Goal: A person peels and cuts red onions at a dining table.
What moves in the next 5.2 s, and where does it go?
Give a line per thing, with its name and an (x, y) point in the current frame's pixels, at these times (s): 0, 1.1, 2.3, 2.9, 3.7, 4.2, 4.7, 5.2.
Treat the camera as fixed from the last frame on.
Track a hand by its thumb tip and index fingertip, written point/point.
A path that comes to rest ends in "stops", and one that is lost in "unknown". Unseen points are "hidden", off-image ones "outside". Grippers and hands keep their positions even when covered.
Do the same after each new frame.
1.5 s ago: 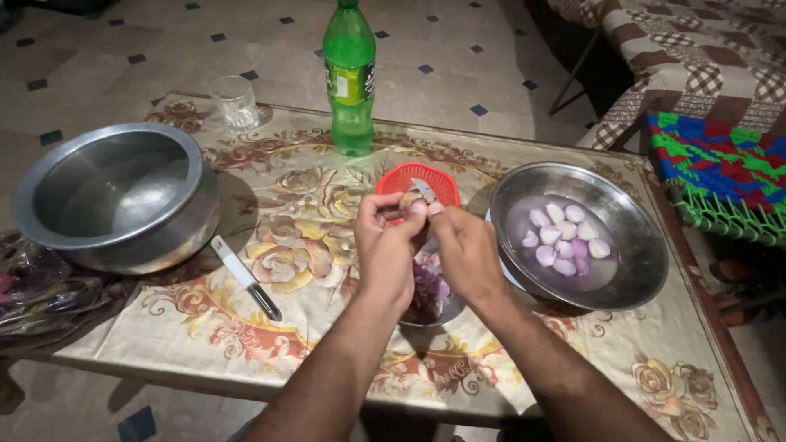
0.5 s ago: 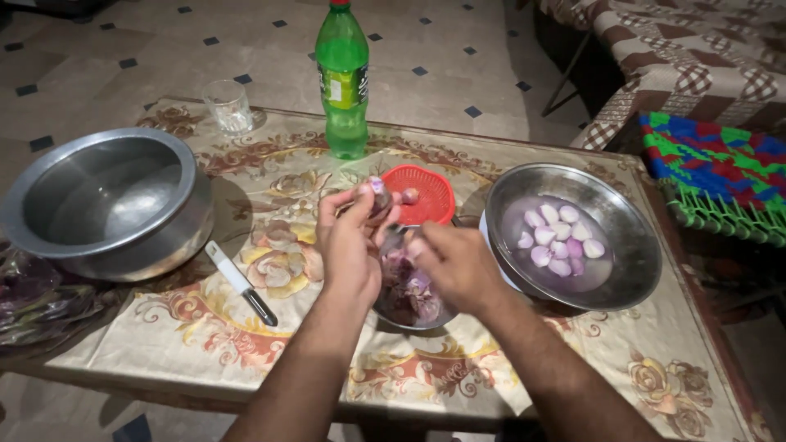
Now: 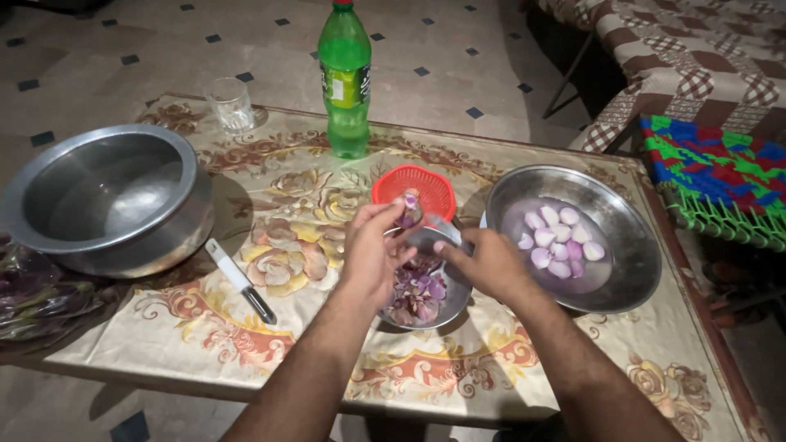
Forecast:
red onion: (407, 212) (415, 210) (413, 217) (417, 237) (415, 234) (421, 231) stops
yellow-handled knife: (452, 243) (442, 210) (448, 216) (444, 242) stops
left hand: (397, 204)/(393, 208) (418, 217)/(406, 199) (407, 205)/(415, 196) (420, 215)/(431, 220) (420, 217)/(428, 219) (424, 217)/(432, 214) stops
right hand: (438, 249)/(461, 255) (428, 227)/(452, 220) (429, 238)/(461, 234) (421, 261)/(460, 255) (413, 258)/(457, 250) (409, 263)/(450, 254) (411, 262)/(455, 256) (413, 260)/(459, 257)

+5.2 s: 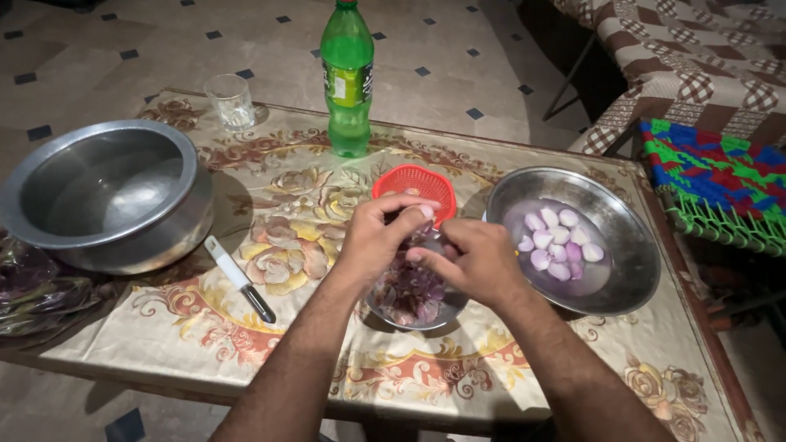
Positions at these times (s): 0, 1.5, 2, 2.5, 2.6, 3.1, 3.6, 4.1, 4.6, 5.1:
red onion: (421, 228) (416, 229) (400, 213) (414, 228) (414, 229) (419, 241) (407, 227) (425, 224) (420, 218) (424, 215)
yellow-handled knife: (445, 243) (442, 251) (441, 262) (446, 233) (446, 235) (441, 243) (434, 256) (479, 239) (473, 233) (467, 233)
left hand: (424, 212)/(434, 207) (419, 208)/(425, 214) (394, 192)/(406, 200) (417, 210)/(422, 209) (419, 212)/(424, 211) (427, 220)/(428, 228) (403, 200)/(412, 222) (414, 206)/(428, 206) (433, 225)/(424, 206) (424, 211)/(417, 204)
right hand: (414, 259)/(460, 256) (413, 264)/(454, 263) (424, 279)/(435, 270) (424, 246)/(457, 244) (423, 249)/(456, 248) (422, 261)/(440, 258) (406, 281)/(424, 268) (441, 244)/(440, 228) (441, 234)/(443, 236) (439, 244)/(444, 246)

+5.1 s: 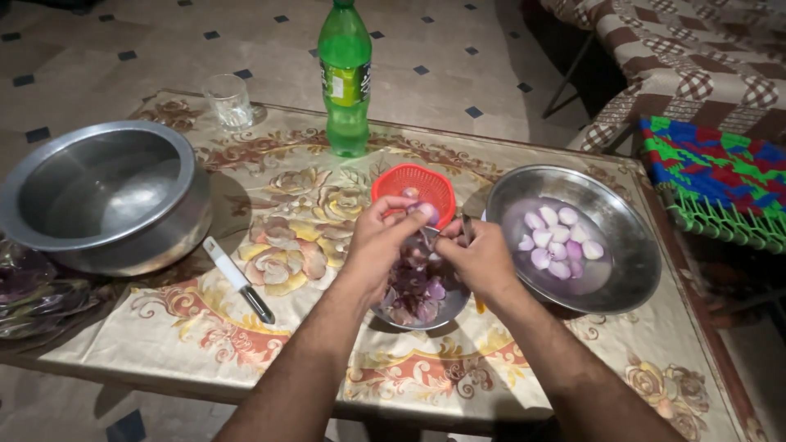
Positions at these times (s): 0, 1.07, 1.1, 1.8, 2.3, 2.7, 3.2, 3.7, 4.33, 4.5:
red onion: (424, 214) (387, 207) (387, 206) (411, 228) (423, 222) (427, 216) (425, 219) (423, 216) (419, 209) (422, 210)
yellow-handled knife: (467, 232) (479, 227) (484, 224) (461, 240) (466, 213) (449, 210) (446, 215) (442, 218) stops
left hand: (423, 210)/(416, 203) (369, 195)/(390, 199) (369, 196)/(390, 202) (397, 216)/(418, 234) (414, 208)/(424, 212) (424, 224)/(431, 204) (425, 224)/(436, 204) (423, 220)/(432, 203) (420, 212)/(424, 197) (420, 212)/(425, 199)
right hand: (439, 243)/(443, 245) (454, 233)/(464, 232) (459, 229)/(467, 228) (423, 242)/(426, 223) (467, 216)/(463, 215) (442, 220)/(451, 218) (433, 230)/(456, 231) (431, 227)/(450, 229) stops

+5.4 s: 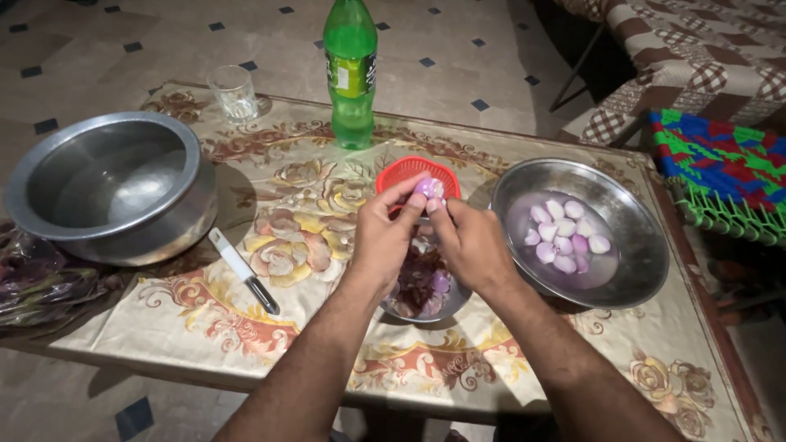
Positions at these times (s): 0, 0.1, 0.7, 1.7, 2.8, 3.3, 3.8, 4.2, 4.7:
red onion: (429, 189) (427, 188) (413, 186) (425, 193) (427, 195) (430, 191) (431, 191) (426, 190) (415, 190)
yellow-handled knife: hidden hidden (444, 216) (449, 193) (447, 194) hidden hidden hidden (463, 222)
left hand: (422, 196)/(429, 176) (422, 193)/(425, 169) (410, 201)/(409, 169) (426, 201)/(428, 176) (426, 200)/(431, 175) (427, 197)/(429, 174) (433, 199)/(432, 172) (435, 202)/(426, 169) (417, 206)/(421, 175)
right hand: (433, 204)/(436, 217) (437, 206)/(434, 224) (454, 208)/(463, 252) (434, 203)/(455, 202) (433, 209)/(454, 213) (435, 203)/(436, 221) (445, 202)/(438, 218) (442, 201)/(450, 236) (452, 237)/(463, 257)

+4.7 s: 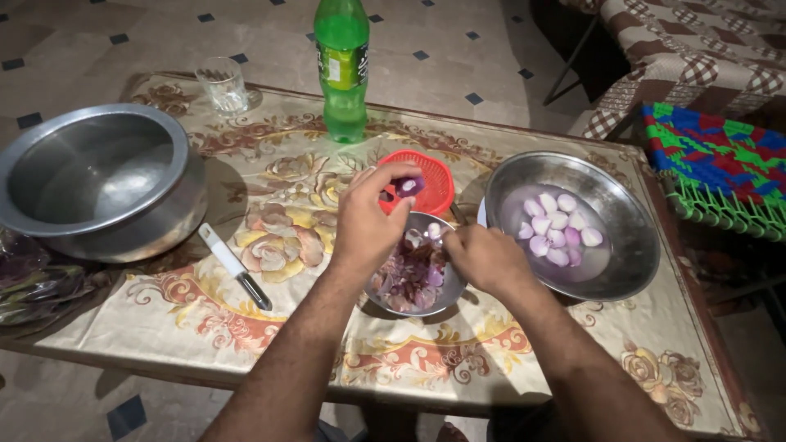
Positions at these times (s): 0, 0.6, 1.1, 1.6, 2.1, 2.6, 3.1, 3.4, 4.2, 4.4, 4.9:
red onion: (408, 185) (419, 186) (437, 219) (434, 208) (414, 200) (385, 205) (420, 206) (425, 207) hidden hidden hidden
yellow-handled knife: (457, 217) (458, 194) (446, 198) (430, 192) (428, 206) (425, 218) (449, 200) (459, 208) (552, 197) (482, 217) (481, 247)
peeled onion half: hidden hidden hidden hidden hidden hidden (384, 207) (388, 211) (390, 216) (404, 220) (437, 216)
left hand: (410, 202)/(414, 171) (419, 201)/(419, 167) (425, 218)/(435, 200) (418, 206)/(428, 195) (428, 209)/(425, 190) (378, 197)/(393, 183) (419, 211)/(422, 193) (422, 213)/(426, 195) (398, 223)/(385, 202) (413, 227)/(410, 211) (430, 217)/(423, 210)
right hand: (446, 233)/(457, 253) (435, 220)/(469, 224) (416, 250)/(456, 217) (414, 230)/(437, 213) (413, 226)/(430, 226) (400, 248)/(442, 241) (423, 227)/(460, 229) (435, 220)/(445, 218) (527, 215)/(543, 206) (458, 218)/(451, 206) (435, 231)/(432, 212)

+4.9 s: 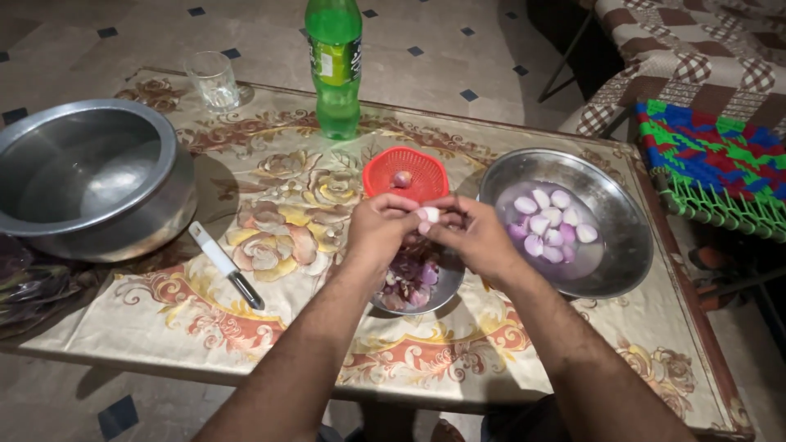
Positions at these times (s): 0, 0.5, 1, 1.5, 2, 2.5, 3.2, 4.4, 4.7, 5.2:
yellow-handled knife: (473, 246) (522, 179) (392, 180) (404, 154) (460, 224) (423, 207) (422, 196) (436, 190) (434, 183) (423, 185)
small red onion: (402, 179) (402, 179) (395, 171) (402, 190) (413, 221) (407, 219) (418, 207) (418, 200) (417, 195) (409, 192)
left hand: (422, 215)/(415, 208) (386, 205)/(387, 199) (394, 212)/(390, 210) (391, 214)/(386, 203) (419, 223)/(425, 205) (402, 213)/(410, 202) (415, 203)/(418, 186) (412, 204)/(421, 186) (416, 207)/(415, 182) (417, 203)/(410, 175)
right hand: (427, 229)/(424, 210) (507, 208)/(527, 189) (401, 194)/(396, 173) (394, 171)/(411, 157) (477, 206)/(456, 232) (420, 221)/(437, 229) (423, 209)/(440, 230) (432, 206)/(442, 219) (427, 205)/(443, 211) (425, 196)/(436, 218)

